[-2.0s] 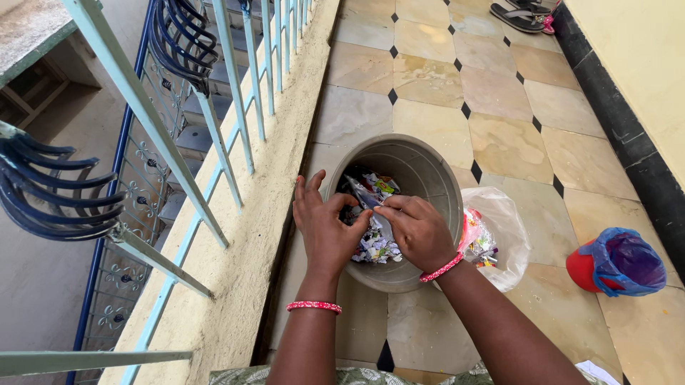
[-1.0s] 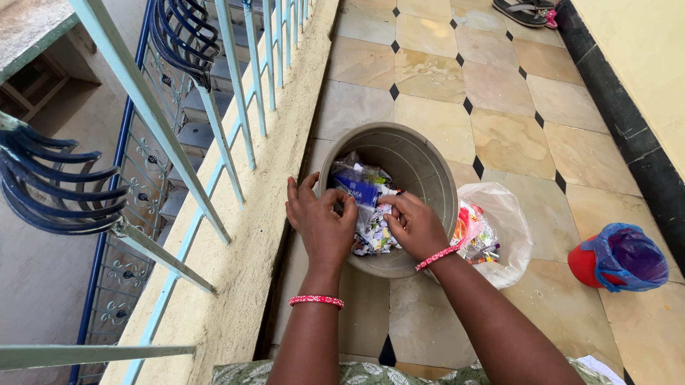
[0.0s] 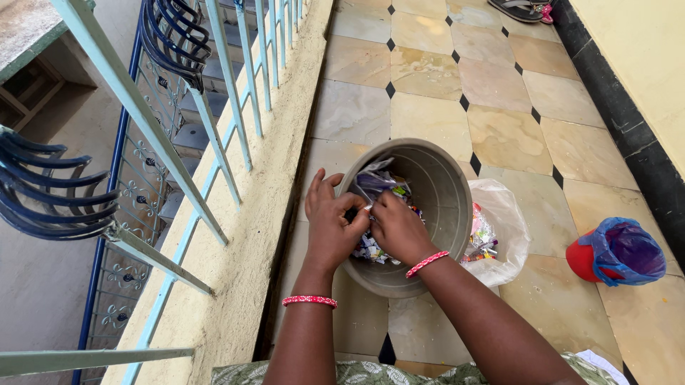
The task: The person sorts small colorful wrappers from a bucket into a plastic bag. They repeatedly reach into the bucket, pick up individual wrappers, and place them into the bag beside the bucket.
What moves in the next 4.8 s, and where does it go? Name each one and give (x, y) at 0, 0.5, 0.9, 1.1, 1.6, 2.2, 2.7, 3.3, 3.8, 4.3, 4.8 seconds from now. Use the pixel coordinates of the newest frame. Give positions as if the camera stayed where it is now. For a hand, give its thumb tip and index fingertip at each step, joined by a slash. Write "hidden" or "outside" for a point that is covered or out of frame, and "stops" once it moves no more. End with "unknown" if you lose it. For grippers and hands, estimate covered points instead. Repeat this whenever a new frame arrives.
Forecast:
grey-brown plastic bucket: (402, 217) (404, 218) (397, 210) (397, 208) (394, 207) (383, 198) (384, 195) (392, 204) (393, 208) (385, 195) (385, 194)
clear plastic packet with blue label: (374, 184) (384, 179) (373, 180) (370, 182) (368, 181) (367, 183) (364, 186) (370, 188) (366, 189) (484, 188) (492, 227)
small white and red wrapper: hidden hidden (390, 220) (382, 220) (379, 220) (460, 214) (494, 240) (486, 243) (486, 243) (486, 243) hidden
left hand: (364, 213)/(363, 208) (365, 213)/(363, 208) (358, 205)/(355, 203) (357, 204)/(354, 202) (357, 202)/(352, 201) (346, 199)/(342, 199) (347, 201)/(342, 199) (355, 201)/(350, 199) (359, 204)/(357, 196) (334, 210)/(337, 176) (334, 209)/(337, 179)
right hand: (373, 222)/(373, 212) (380, 238)/(388, 228) (373, 223)/(383, 213) (368, 226)/(377, 211) (369, 222)/(373, 217) (481, 221)/(483, 218) (498, 229)/(502, 221) (369, 236)/(399, 168) (362, 212)/(378, 171) (498, 196)/(521, 164) (497, 221)/(496, 205)

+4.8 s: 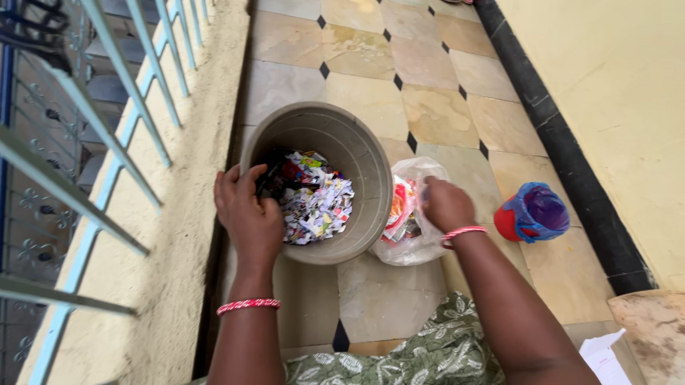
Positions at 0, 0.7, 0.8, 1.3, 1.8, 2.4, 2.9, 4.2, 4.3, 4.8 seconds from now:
purple chocolate wrapper: hidden hidden hidden hidden hidden hidden hidden (302, 174) (300, 174) (331, 171)
left hand: (262, 203)/(262, 170) (257, 206)/(259, 170) (258, 206)/(259, 171) (253, 210)/(248, 168) (253, 209)/(244, 167) (254, 207)/(249, 165) (260, 208)/(254, 159) stops
right hand: (430, 200)/(428, 184) (426, 197)/(426, 191) (417, 209)/(416, 204) (380, 204)/(374, 199) (398, 226)/(398, 194) (399, 218)/(388, 196) (359, 198)/(354, 190) (323, 200)/(310, 194) (323, 189)/(312, 188) (364, 183)/(356, 177)

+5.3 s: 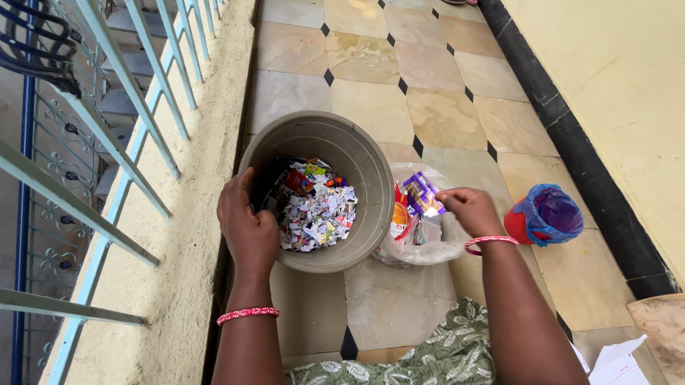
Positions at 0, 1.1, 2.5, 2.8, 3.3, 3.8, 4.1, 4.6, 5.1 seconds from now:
purple chocolate wrapper: (422, 195) hidden hidden hidden hidden (393, 232) stops
red and yellow snack packet: (299, 181) (299, 181) (300, 179) (300, 179) (301, 178) (309, 174) (308, 172) (334, 171) (439, 180)
right hand: (442, 199)/(437, 198) (402, 238)/(384, 215) (320, 194)/(313, 186) (326, 197)/(314, 186) (330, 186)/(314, 176) (346, 189)/(322, 171) (349, 185)/(326, 172) (368, 175)/(353, 159) (468, 181)/(460, 170)

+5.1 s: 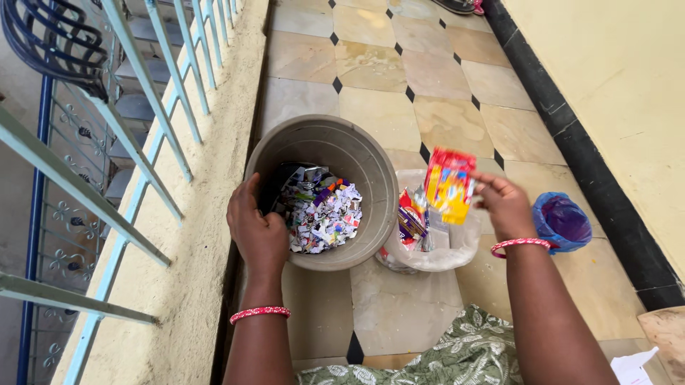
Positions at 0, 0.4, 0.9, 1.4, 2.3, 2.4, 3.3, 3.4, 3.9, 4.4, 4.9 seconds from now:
grey-brown plastic bucket: (321, 192) (323, 194) (324, 193) (328, 193) (338, 200) (337, 199) (333, 196) stops
red and yellow snack packet: (449, 185) (416, 214) (404, 223) (409, 221) hidden hidden (414, 217) stops
small purple and orange wrapper: (326, 192) (326, 192) (326, 192) (326, 192) (330, 200) (330, 199) (416, 178) (433, 181) (453, 195) (416, 193) (423, 192)
left hand: (265, 221)/(256, 177) (266, 222)/(258, 178) (265, 223)/(259, 177) (270, 221)/(261, 175) (277, 219)/(270, 174) (277, 218)/(269, 174) (272, 219)/(267, 174) stops
right hand: (478, 187)/(471, 175) (435, 212)/(431, 202) (396, 235)/(394, 208) (407, 222)/(404, 205) (345, 195)/(331, 192) (345, 195)/(333, 194) (430, 163)/(431, 156) (450, 164)/(452, 158) (457, 191)/(457, 187) (415, 217)/(421, 191) (393, 224)/(398, 199)

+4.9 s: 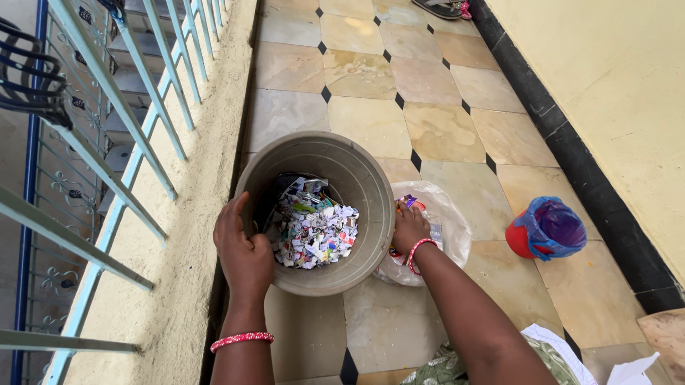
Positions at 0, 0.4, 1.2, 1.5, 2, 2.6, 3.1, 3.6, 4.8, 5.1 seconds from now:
grey-brown plastic bucket: (315, 213) (314, 212) (327, 219) (335, 230) (330, 230) (316, 215) (307, 210) (309, 211) (323, 228) (324, 226)
small lime green sachet: (303, 206) (303, 206) (303, 206) (303, 206) (322, 202) (347, 196) (418, 228) (408, 252) hidden hidden
left hand: (252, 243)/(246, 195) (252, 244)/(245, 195) (261, 241)/(256, 188) (267, 244)/(268, 188) (263, 243)/(262, 189) (252, 240)/(239, 192) (246, 239)/(235, 193) (248, 239)/(236, 192) (267, 235)/(247, 185) (257, 238)/(245, 186)
right hand: (386, 234)/(390, 208) (383, 234)/(389, 210) (391, 188)/(388, 184) (321, 223)/(311, 213) (317, 222)/(304, 210) (367, 204)/(357, 189) (429, 227)/(422, 221) (412, 261)/(405, 249) (369, 223)/(361, 201) (367, 222)/(354, 204)

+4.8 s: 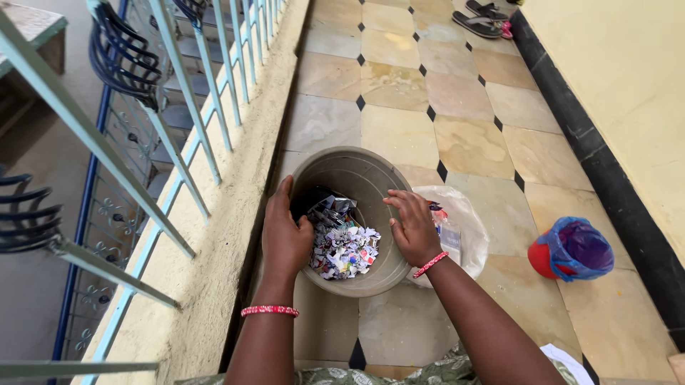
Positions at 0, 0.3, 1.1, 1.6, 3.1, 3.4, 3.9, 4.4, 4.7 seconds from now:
grey-brown plastic bucket: (350, 221) (351, 220) (368, 222) (371, 222) (355, 222) (354, 223) (347, 220) (342, 214) (348, 221)
left hand: (300, 222)/(286, 176) (291, 224)/(285, 177) (310, 244)/(301, 194) (330, 264)/(314, 215) (294, 229)/(285, 211) (301, 218)/(295, 185) (297, 209)/(291, 174) (290, 204)/(285, 170) (302, 206)/(304, 171)
right hand: (392, 221)/(387, 200) (390, 220)/(380, 203) (396, 224)/(391, 205) (389, 241)/(392, 202) (406, 257)/(392, 222) (401, 263)/(393, 229) (393, 272)/(394, 242) (399, 251)/(393, 229) (366, 228)/(355, 213)

